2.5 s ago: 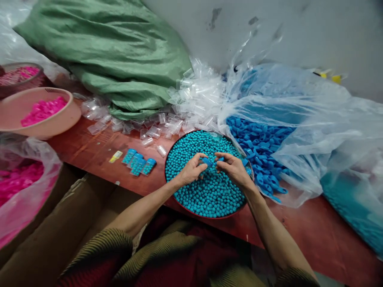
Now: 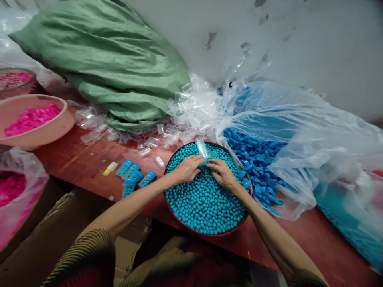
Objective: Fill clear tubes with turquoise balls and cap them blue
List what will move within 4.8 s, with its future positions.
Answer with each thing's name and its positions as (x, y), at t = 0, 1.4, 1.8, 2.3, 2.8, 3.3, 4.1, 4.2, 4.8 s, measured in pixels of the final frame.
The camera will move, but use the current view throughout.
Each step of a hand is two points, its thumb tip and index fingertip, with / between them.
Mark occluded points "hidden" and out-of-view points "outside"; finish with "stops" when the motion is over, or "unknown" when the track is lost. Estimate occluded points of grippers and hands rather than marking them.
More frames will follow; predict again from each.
left hand: (198, 170)/(205, 163) (194, 143)/(194, 146) (206, 168)/(205, 160) (190, 161)/(191, 147) (188, 169)/(187, 162) (202, 181)/(199, 164) (201, 190)/(203, 178) (200, 191)/(201, 172) (200, 190)/(201, 177)
right hand: (213, 170)/(205, 166) (201, 175)/(200, 178) (203, 161)/(201, 161) (217, 156)/(216, 152) (200, 175)/(197, 171) (205, 177)/(202, 173) (204, 176)/(203, 183) (202, 173)/(204, 182) (205, 168)/(203, 166)

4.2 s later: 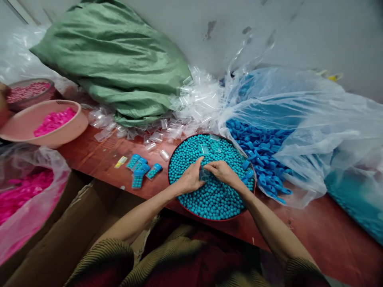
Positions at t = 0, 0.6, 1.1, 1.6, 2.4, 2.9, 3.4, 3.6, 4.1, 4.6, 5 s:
blue plastic cap: hidden hidden hidden hidden hidden hidden hidden hidden (240, 172) (213, 173) (212, 175)
left hand: (203, 180)/(204, 163) (203, 179)/(204, 168) (202, 177)/(203, 167) (203, 177)/(203, 161) (201, 180)/(206, 164) (200, 180)/(203, 161) (216, 178)/(211, 159) (209, 178)/(205, 159) (209, 179)/(206, 174) (206, 179)/(206, 173) (210, 184)/(213, 170)
right hand: (204, 163)/(207, 172) (207, 159)/(206, 157) (213, 146)/(211, 143) (213, 147)/(211, 142) (220, 161)/(215, 159) (219, 155)/(215, 157) (210, 163)/(209, 156) (239, 169)/(239, 164) (238, 177)/(236, 178) (216, 172)/(214, 172) (213, 171)/(217, 174)

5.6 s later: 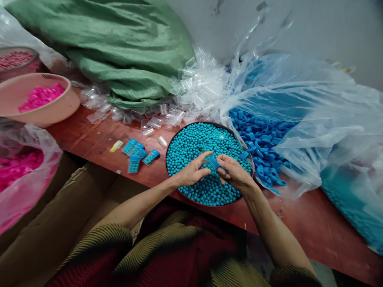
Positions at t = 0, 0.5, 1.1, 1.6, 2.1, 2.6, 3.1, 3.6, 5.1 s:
clear plastic tube: (209, 164) (208, 166) (207, 165) (207, 173) (190, 179) (151, 142) stops
blue plastic cap: (213, 162) (211, 163) (211, 163) (207, 162) (189, 169) (153, 136) stops
blue plastic cap: hidden hidden hidden hidden hidden hidden (244, 155) (228, 156) (216, 164)
left hand: (210, 172)/(213, 153) (210, 170)/(214, 159) (211, 170)/(213, 158) (209, 169)/(211, 157) (189, 171)/(191, 164) (192, 160)/(190, 155) (208, 163)/(208, 160) (205, 162)/(207, 161) (204, 162)/(204, 158)
right hand: (216, 159)/(218, 163) (214, 160)/(217, 164) (219, 160)/(218, 154) (197, 177)/(209, 151) (185, 186)/(194, 164) (250, 151)/(248, 145) (247, 157)/(241, 152) (233, 160)/(233, 159) (218, 164)/(214, 159)

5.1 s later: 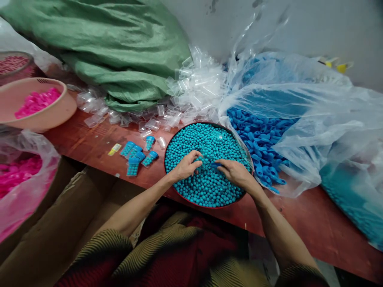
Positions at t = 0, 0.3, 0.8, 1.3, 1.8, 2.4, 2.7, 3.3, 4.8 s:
clear plastic tube: (202, 160) (204, 161) (203, 162) (201, 167) (203, 167) (201, 175) (186, 171) (144, 152) (144, 152)
blue plastic cap: (214, 165) (210, 161) (208, 160) (203, 163) (205, 165) (201, 165) (184, 162) (143, 147) (143, 147)
blue plastic cap: hidden hidden hidden hidden hidden hidden hidden (253, 144) (210, 155)
left hand: (202, 163)/(203, 159) (202, 163)/(202, 159) (205, 166)/(206, 156) (207, 165)/(206, 159) (206, 169)/(206, 160) (205, 168)/(205, 163) (184, 166)/(185, 159) (199, 159)/(197, 153) (208, 162)/(209, 153)
right hand: (216, 165)/(212, 160) (216, 164)/(211, 160) (212, 163)/(209, 160) (214, 172)/(204, 170) (212, 163)/(214, 158) (190, 180)/(202, 158) (182, 186)/(188, 161) (251, 142)/(254, 139) (214, 157)/(211, 153)

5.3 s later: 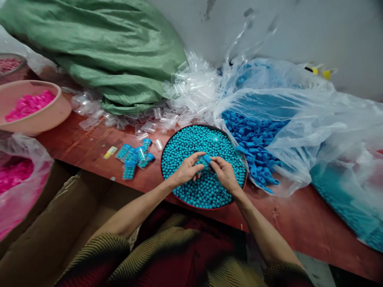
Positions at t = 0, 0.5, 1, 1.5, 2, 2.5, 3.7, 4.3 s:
clear plastic tube: (202, 163) (202, 163) (202, 167) (201, 167) (201, 173) (200, 174) (151, 171) (151, 171)
blue plastic cap: (206, 159) (205, 160) (205, 164) (203, 162) (202, 163) (199, 164) (157, 168) (157, 168)
left hand: (205, 166)/(207, 153) (206, 166)/(207, 153) (205, 167)/(204, 159) (203, 167)/(202, 158) (204, 168)/(206, 158) (205, 168)/(204, 160) (201, 158)/(199, 151) (199, 159)/(199, 157)
right hand: (211, 162)/(205, 159) (213, 168)/(205, 162) (210, 168)/(208, 160) (196, 178)/(203, 155) (193, 176)/(203, 157) (193, 180)/(198, 159) (220, 156)/(221, 153) (215, 168)/(216, 164)

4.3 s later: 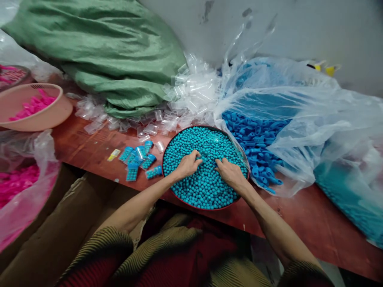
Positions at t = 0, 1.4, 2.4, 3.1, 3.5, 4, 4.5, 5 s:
clear plastic tube: (202, 158) (202, 165) (200, 169) (181, 160) (145, 156) (145, 160) stops
blue plastic cap: (216, 163) (205, 163) (201, 162) (185, 159) (168, 157) (148, 154) stops
blue plastic cap: hidden hidden hidden hidden (252, 158) (211, 153) (213, 152) (209, 153)
left hand: (200, 160)/(200, 158) (206, 166)/(208, 158) (203, 167)/(204, 157) (183, 162)/(183, 155) (150, 153)/(148, 144) (202, 156)/(202, 148) (206, 156)/(205, 154) (206, 157)/(208, 151)
right hand: (216, 169)/(217, 164) (210, 166)/(206, 167) (193, 179)/(199, 154) (199, 171)/(199, 155) (253, 161)/(250, 161) (216, 155)/(212, 149) (215, 156)/(211, 148) (212, 154)/(209, 155)

